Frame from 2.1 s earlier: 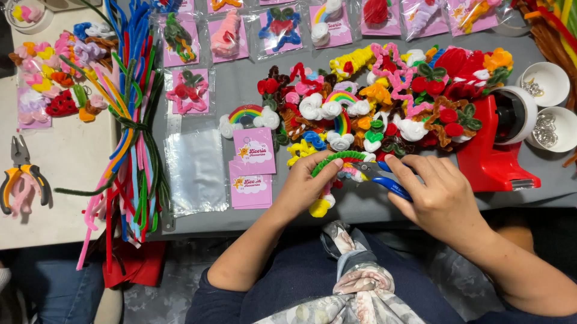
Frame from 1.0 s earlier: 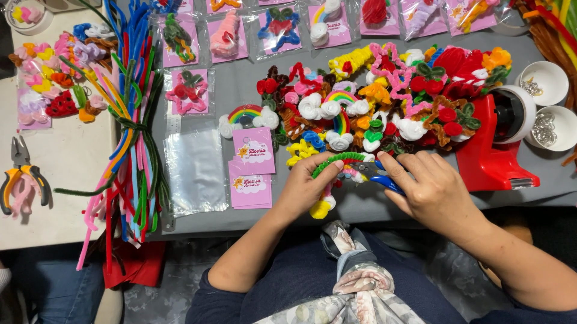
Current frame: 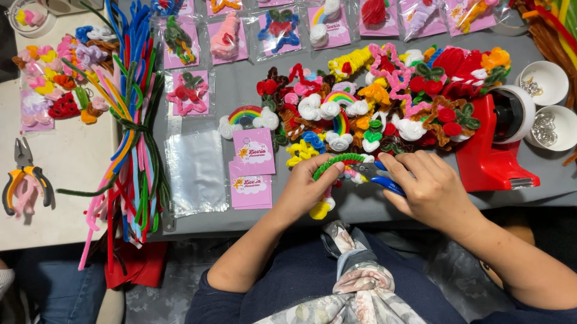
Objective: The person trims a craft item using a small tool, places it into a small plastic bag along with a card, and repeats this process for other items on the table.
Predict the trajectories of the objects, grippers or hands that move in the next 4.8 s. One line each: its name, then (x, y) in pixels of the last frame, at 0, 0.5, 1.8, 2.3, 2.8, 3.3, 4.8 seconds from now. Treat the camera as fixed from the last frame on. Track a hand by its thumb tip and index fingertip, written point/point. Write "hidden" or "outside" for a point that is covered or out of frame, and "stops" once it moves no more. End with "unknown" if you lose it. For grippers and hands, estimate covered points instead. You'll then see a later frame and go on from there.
blue-handled cutters: (379, 176) (380, 179) (399, 177) stops
pipe-cleaner rainbow with yellow flowers: (337, 172) (337, 173) (313, 156) (320, 141) (320, 138) (322, 136) (348, 93)
left hand: (340, 165)/(344, 174) (339, 167)/(341, 178) (303, 144)/(311, 158) (309, 142)/(316, 118) (290, 126)/(291, 115) (298, 131)/(298, 121) (221, 120)/(217, 119)
right hand: (381, 186)/(382, 155) (381, 190)/(376, 167) (395, 189)/(402, 163) (358, 198)/(365, 162) (355, 157)/(352, 148) (347, 139)/(339, 131) (371, 90)/(365, 82)

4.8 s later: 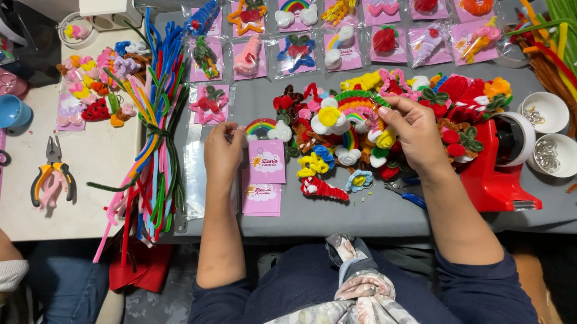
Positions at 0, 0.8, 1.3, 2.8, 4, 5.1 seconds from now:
pipe-cleaner rainbow with yellow flowers: (359, 110) (366, 73) (363, 68) (350, 95) (343, 110) (339, 100)
clear plastic bag with pink card: (265, 158) (301, 136) (328, 143) (334, 140) (325, 152) (329, 147)
left hand: (239, 129)/(236, 128) (285, 112)/(290, 115) (312, 102)/(315, 108) (308, 104)/(313, 105) (317, 111)/(323, 108) (319, 105)/(324, 100)
right hand: (381, 108)/(375, 100) (393, 71)/(392, 61) (383, 63)/(383, 47) (367, 85)/(363, 73) (362, 106)/(351, 89) (355, 89)/(357, 81)

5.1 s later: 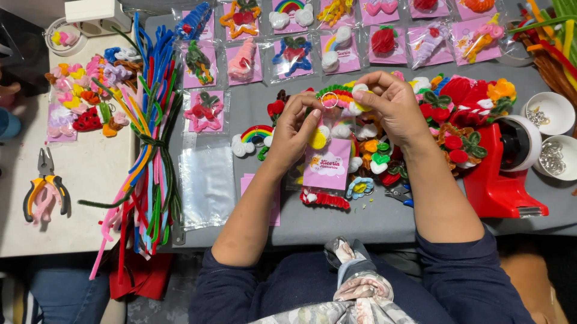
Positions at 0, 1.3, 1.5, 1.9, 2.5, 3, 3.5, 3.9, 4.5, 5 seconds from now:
pipe-cleaner rainbow with yellow flowers: (338, 105) (339, 104) (339, 107) (335, 120) (343, 80) (346, 84) (344, 79) (333, 79) (319, 90) (325, 85)
clear plastic bag with pink card: (328, 155) (340, 154) (340, 154) (331, 160) (308, 118) (310, 123) (312, 124) (307, 116) (284, 92) (286, 91)
left hand: (317, 111)/(322, 106) (326, 122)/(323, 101) (327, 121)/(323, 100) (332, 124)/(329, 102) (246, 94)/(301, 85) (298, 114)/(304, 93) (299, 116)/(301, 93) (288, 108)/(296, 87) (289, 101)/(291, 88) (301, 105)/(307, 96)
right hand: (354, 94)/(356, 84) (353, 87)/(358, 76) (350, 91)/(355, 80) (349, 109)/(353, 101) (368, 80)/(374, 79) (378, 92)/(377, 75) (366, 86)/(373, 75) (357, 93)/(364, 83) (340, 111)/(338, 90) (347, 92)/(346, 89)

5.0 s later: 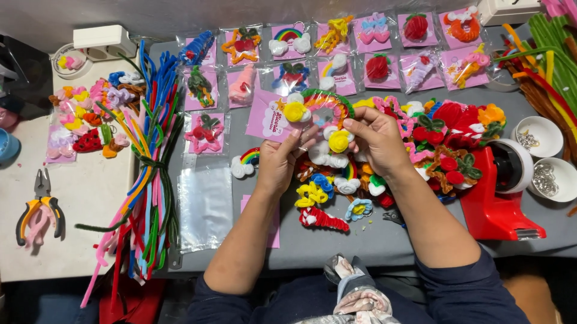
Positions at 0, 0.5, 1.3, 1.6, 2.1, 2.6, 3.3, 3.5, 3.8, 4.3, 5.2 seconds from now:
clear plastic bag with pink card: (285, 118) (283, 117) (284, 121) (284, 122) (280, 123) (282, 121) (282, 124) (285, 124) (288, 124) (289, 125) (301, 120)
left hand: (299, 131)/(306, 123) (297, 132)/(305, 126) (312, 138)/(311, 129) (313, 139)/(311, 126) (314, 138)/(307, 128) (314, 136)/(308, 126) (318, 140)/(311, 126) (322, 142)/(316, 128) (322, 145)/(315, 130) (326, 146)/(314, 122) (327, 135)/(326, 149)
right hand: (345, 120)/(343, 116) (348, 117)/(347, 115) (344, 118)/(344, 114) (350, 114)/(349, 111) (335, 125)/(335, 119) (347, 115)/(347, 111) (336, 123)/(335, 117) (334, 124)/(334, 119) (332, 126)/(333, 123) (333, 126)/(337, 128) (338, 118)/(342, 124)

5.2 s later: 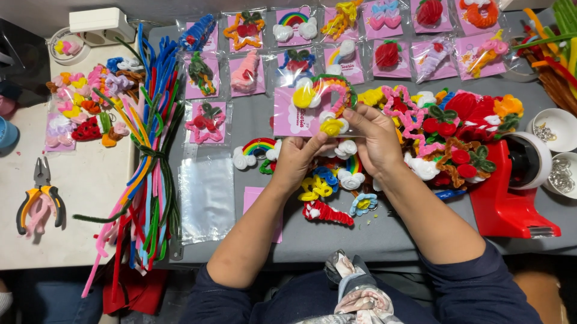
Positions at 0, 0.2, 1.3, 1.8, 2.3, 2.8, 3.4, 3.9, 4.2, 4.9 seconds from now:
pipe-cleaner rainbow with yellow flowers: (328, 99) (324, 101) (321, 112) (324, 105) (320, 106) (325, 111) (325, 114) (314, 127) (312, 125) (309, 122)
clear plastic bag with pink card: (305, 112) (300, 110) (307, 114) (311, 110) (306, 109) (319, 115) (319, 118) (318, 130) (319, 127) (320, 123)
left hand: (332, 128)/(331, 142) (331, 129)/(328, 129) (292, 115)/(300, 112) (313, 131)/(312, 117) (329, 130)/(321, 117) (295, 116)/(301, 108) (294, 117)/(301, 111) (320, 133)/(319, 120) (317, 133)/(316, 116) (312, 125)/(311, 110)
right hand: (344, 110)/(348, 116) (329, 125)/(330, 121) (337, 132)/(342, 131) (343, 117)/(347, 123) (325, 135)/(329, 122) (330, 138)/(334, 118) (334, 138)/(337, 126) (323, 153)/(325, 141) (336, 133)/(334, 124) (350, 118)/(351, 120)

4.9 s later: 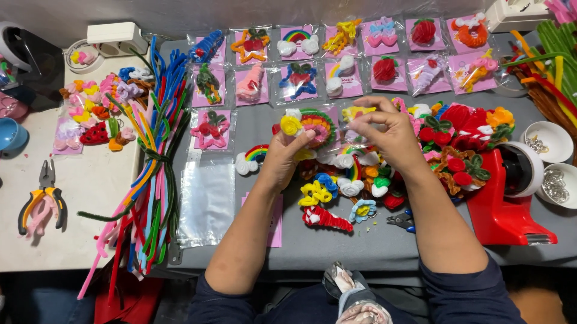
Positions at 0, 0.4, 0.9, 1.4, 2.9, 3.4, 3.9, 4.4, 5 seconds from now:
pipe-cleaner rainbow with yellow flowers: (312, 131) (316, 132) (313, 133) (316, 132) (308, 123) (324, 122) (343, 124) (335, 134) (346, 137)
clear plastic bag with pink card: (323, 131) (325, 132) (325, 133) (327, 131) (320, 117) (331, 115) (343, 120) (337, 132) (346, 133)
left hand: (315, 133)/(314, 120) (319, 138)/(320, 126) (312, 129)/(314, 122) (309, 128)/(315, 123) (289, 123)/(302, 115) (293, 139)/(293, 119) (331, 105)/(324, 100) (323, 105)/(317, 106) (328, 109)/(326, 107)
right hand: (351, 127)/(351, 129) (346, 137)/(346, 129) (346, 136)/(348, 129) (355, 124)/(357, 116) (366, 111)/(359, 112) (382, 88)/(375, 91) (386, 84)/(380, 86) (372, 93)/(369, 84) (367, 102)/(383, 99)

